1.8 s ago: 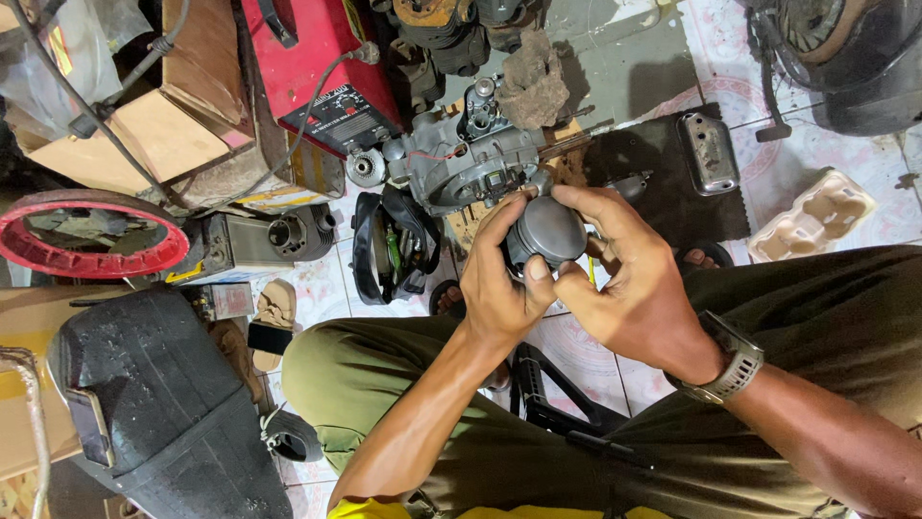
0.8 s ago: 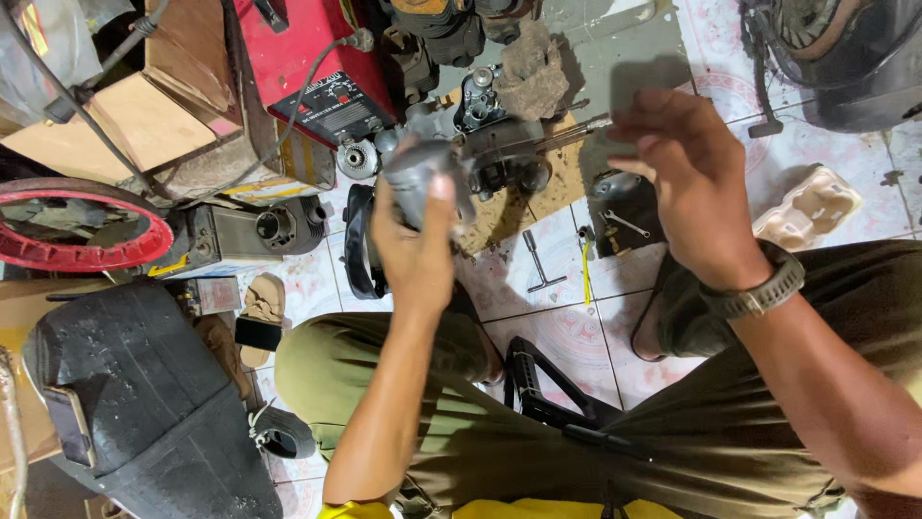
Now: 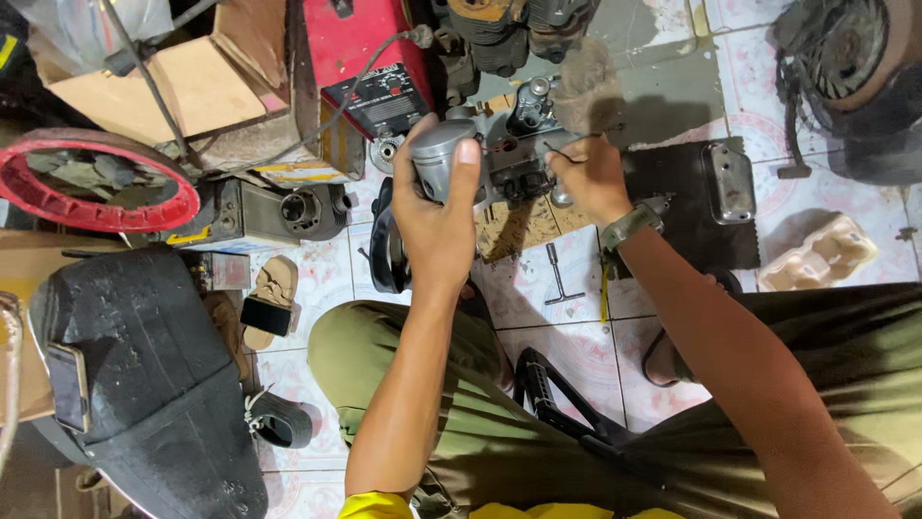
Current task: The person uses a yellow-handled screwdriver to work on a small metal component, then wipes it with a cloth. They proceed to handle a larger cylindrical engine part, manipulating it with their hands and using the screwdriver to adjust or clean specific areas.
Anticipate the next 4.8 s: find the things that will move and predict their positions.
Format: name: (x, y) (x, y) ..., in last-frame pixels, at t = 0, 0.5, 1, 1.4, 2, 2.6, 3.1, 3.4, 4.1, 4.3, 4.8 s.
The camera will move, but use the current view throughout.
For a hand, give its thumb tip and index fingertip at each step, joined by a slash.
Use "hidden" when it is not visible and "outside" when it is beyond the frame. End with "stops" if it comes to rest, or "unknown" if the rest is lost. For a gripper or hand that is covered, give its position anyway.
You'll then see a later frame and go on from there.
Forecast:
silver metal piston: (448, 161) (447, 163) (481, 174) (552, 202) (602, 240) (641, 261) (633, 270) (624, 261) (597, 228) (595, 223) (587, 215)
thin metal piston ring: (568, 150) (569, 158) (592, 153) (653, 142) (671, 172) (645, 210) (628, 221) (625, 218) (597, 200) (597, 198) (588, 208)
left hand: (466, 150)/(427, 117) (453, 148)/(428, 122) (510, 167)/(460, 129) (587, 216)/(534, 147) (608, 237)/(603, 181) (620, 256)/(625, 196) (606, 240)/(599, 192) (595, 231)/(597, 217) (570, 223)/(559, 183) (574, 219)/(560, 175) (570, 244)/(546, 177)
right hand: (546, 155)/(561, 154) (559, 165)/(561, 168) (589, 156)/(600, 150) (664, 139)/(665, 129) (687, 152)/(675, 149) (659, 191)/(645, 175) (633, 209)/(624, 204) (654, 203)/(618, 195) (628, 213)/(630, 186) (626, 216)/(631, 181) (609, 245)/(622, 178)

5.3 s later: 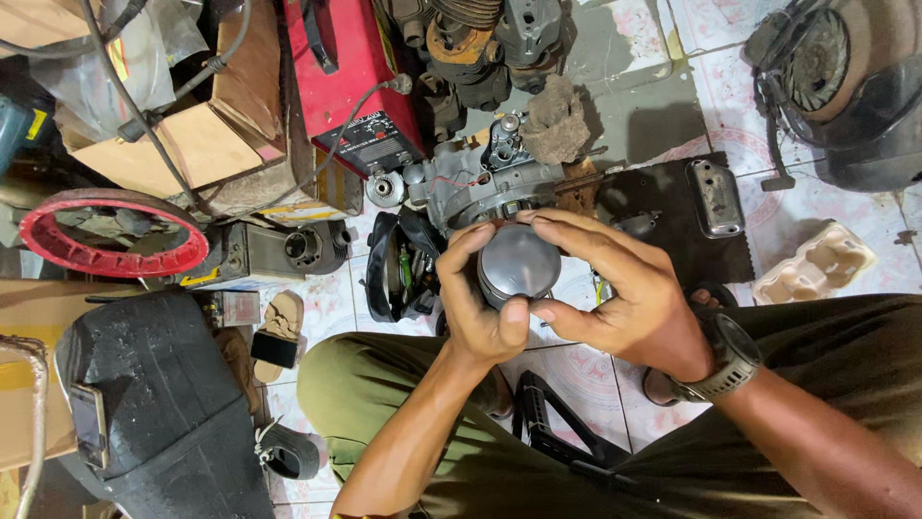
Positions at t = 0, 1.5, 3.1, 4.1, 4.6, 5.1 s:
silver metal piston: (519, 267) (517, 260) (526, 264) (537, 259) (535, 254) (530, 249)
thin metal piston ring: (517, 265) (517, 247) (527, 248) hidden hidden hidden
left hand: (517, 303)/(484, 233) (478, 258)/(491, 216) (507, 264)/(497, 234) (492, 236)/(508, 220) (492, 229)/(505, 218) (509, 230)/(514, 214)
right hand: (536, 307)/(538, 225) (557, 246)/(535, 211) (557, 262)/(532, 215) unknown

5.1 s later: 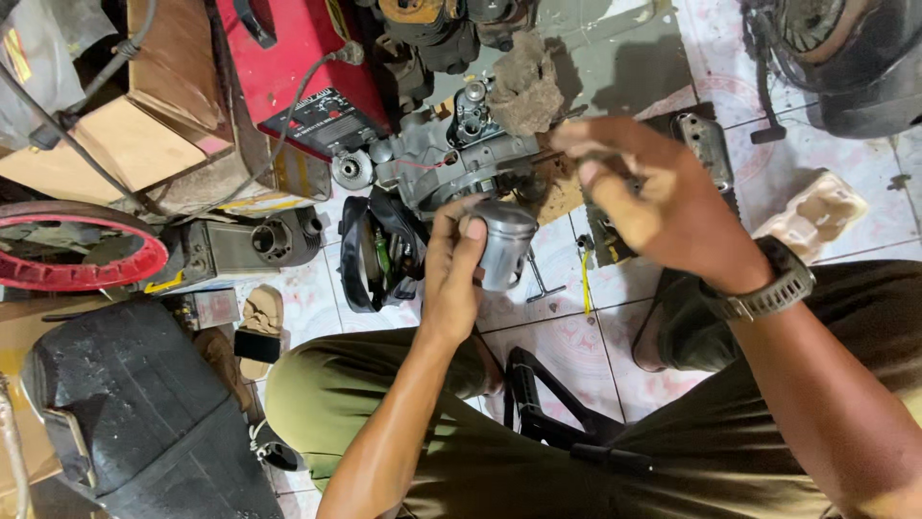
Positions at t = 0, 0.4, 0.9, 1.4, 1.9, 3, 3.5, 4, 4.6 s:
silver metal piston: (500, 244) (435, 219) (439, 225) (465, 227) (480, 234) (488, 257) (497, 256) (487, 262) (482, 263)
yellow-handled wire brush: (585, 277) (585, 277) (585, 277) (585, 281) (550, 131) (566, 215) (544, 253) (572, 233) (572, 232)
left hand: (473, 227)/(480, 203) (393, 199)/(426, 185) (385, 206)/(423, 186) (421, 205)/(450, 183) (424, 206)/(478, 175) (430, 222)/(501, 218) (439, 214)/(496, 235) (435, 215)/(500, 228) (430, 218)/(490, 225)
right hand: (591, 163)/(563, 141) (612, 134)/(603, 124) (589, 261)/(600, 271) (577, 282)/(597, 281) (592, 166)/(573, 148) (546, 232)/(554, 223) (525, 255)/(544, 254) (544, 236)/(560, 236) (542, 235)/(560, 234)

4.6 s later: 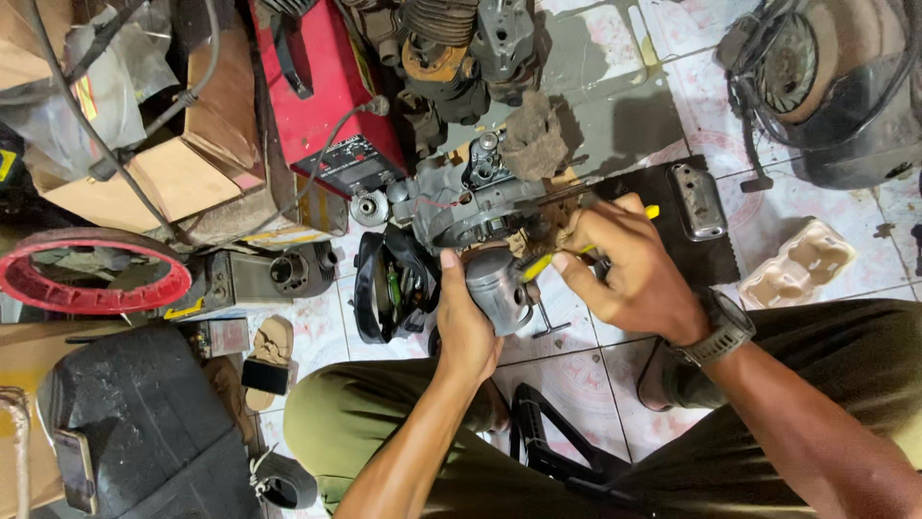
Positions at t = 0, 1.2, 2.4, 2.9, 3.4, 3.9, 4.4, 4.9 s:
yellow-handled wire brush: (581, 248) (575, 253) (579, 251) (569, 266) (571, 262) (585, 244) (576, 257) (573, 263)
left hand: (452, 248)/(504, 256) (447, 260)/(505, 245) (448, 260)/(504, 244) (449, 256)/(498, 244) (443, 259)/(499, 245) (448, 263)/(502, 248) (449, 254)/(496, 238) (440, 259)/(488, 238)

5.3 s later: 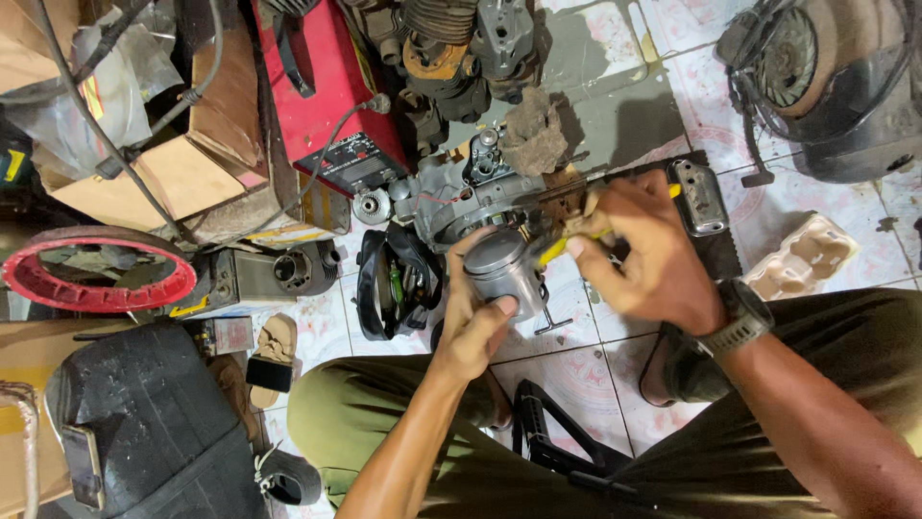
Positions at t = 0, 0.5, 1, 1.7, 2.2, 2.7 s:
left hand: (508, 304)/(491, 226) (516, 293)/(485, 213) (454, 263)/(488, 217) (453, 269)/(485, 214) (450, 267)/(495, 217) (461, 269)/(495, 221)
right hand: (569, 244)/(589, 245) (565, 250)/(585, 250) (569, 251)/(585, 246) (573, 243)/(589, 238) (580, 230)/(594, 221) (573, 237)/(583, 233)

